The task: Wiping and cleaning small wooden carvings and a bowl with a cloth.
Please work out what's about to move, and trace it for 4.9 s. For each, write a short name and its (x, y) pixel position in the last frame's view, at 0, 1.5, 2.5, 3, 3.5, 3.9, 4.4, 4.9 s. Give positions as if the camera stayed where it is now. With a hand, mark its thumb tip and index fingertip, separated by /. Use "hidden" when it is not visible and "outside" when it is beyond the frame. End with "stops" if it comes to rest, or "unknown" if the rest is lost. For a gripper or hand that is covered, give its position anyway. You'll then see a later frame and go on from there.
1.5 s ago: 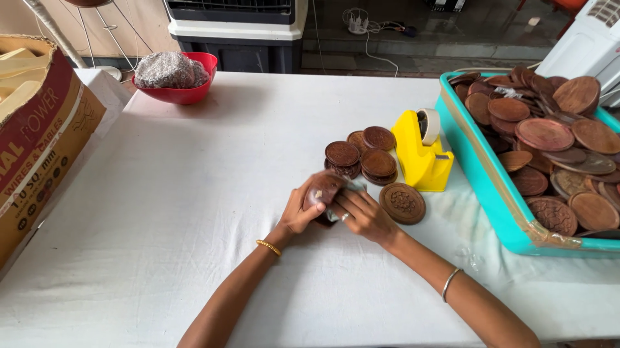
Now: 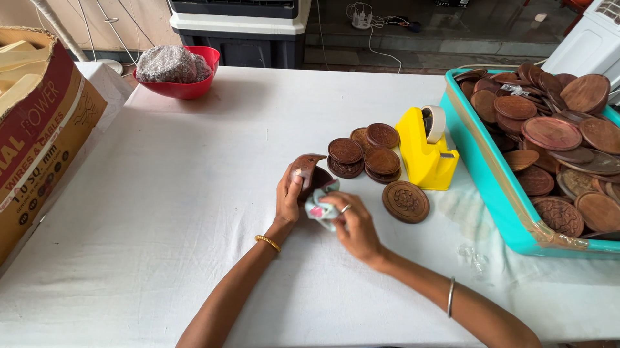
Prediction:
dark wooden bowl-shaped holder: (312, 180) (328, 196) (326, 190) (328, 197) (329, 185) (327, 192) stops
light blue cloth with pink print: (323, 208) (357, 185) (323, 215) (337, 212) (343, 203) (343, 188) (338, 212) (349, 201)
left hand: (297, 176)/(312, 163) (324, 189)/(333, 175) (318, 189)/(330, 170) (310, 187)/(337, 179) (338, 203)/(322, 160) (319, 184)/(333, 165) (331, 194)/(328, 163) (335, 197)/(333, 164)
right hand: (329, 216)/(322, 201) (343, 202)/(338, 201) (328, 218)/(319, 214) (343, 208)/(334, 208) (339, 207)/(336, 191) (348, 199)/(340, 203) (349, 213)/(334, 207) (352, 199)/(345, 198)

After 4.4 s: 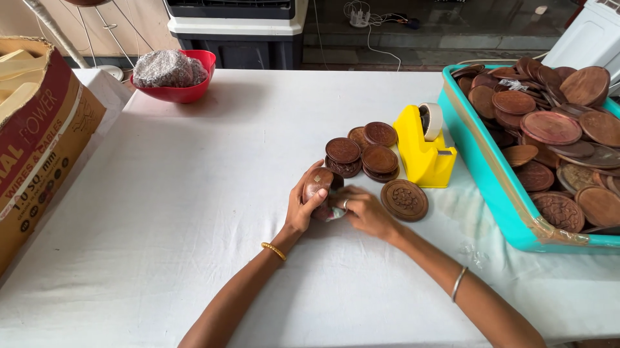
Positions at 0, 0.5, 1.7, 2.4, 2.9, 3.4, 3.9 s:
dark wooden bowl-shaped holder: (322, 188) (325, 188) (321, 188) (331, 201) (320, 188) (325, 194) (325, 188)
light blue cloth with pink print: (334, 210) (345, 198) (339, 201) (356, 192) (329, 198) (341, 183) (330, 204)
left hand: (326, 192)/(322, 161) (330, 195)/(328, 161) (311, 189)/(321, 164) (321, 187)/(340, 176) (310, 184)/(319, 162) (313, 184)/(328, 169) (314, 183)/(325, 166)
right hand: (346, 211)/(331, 205) (348, 196)/(341, 196) (341, 208)/(336, 192) (350, 194)/(341, 193) (342, 210)/(332, 203) (343, 201)/(342, 198) (335, 218)/(327, 214)

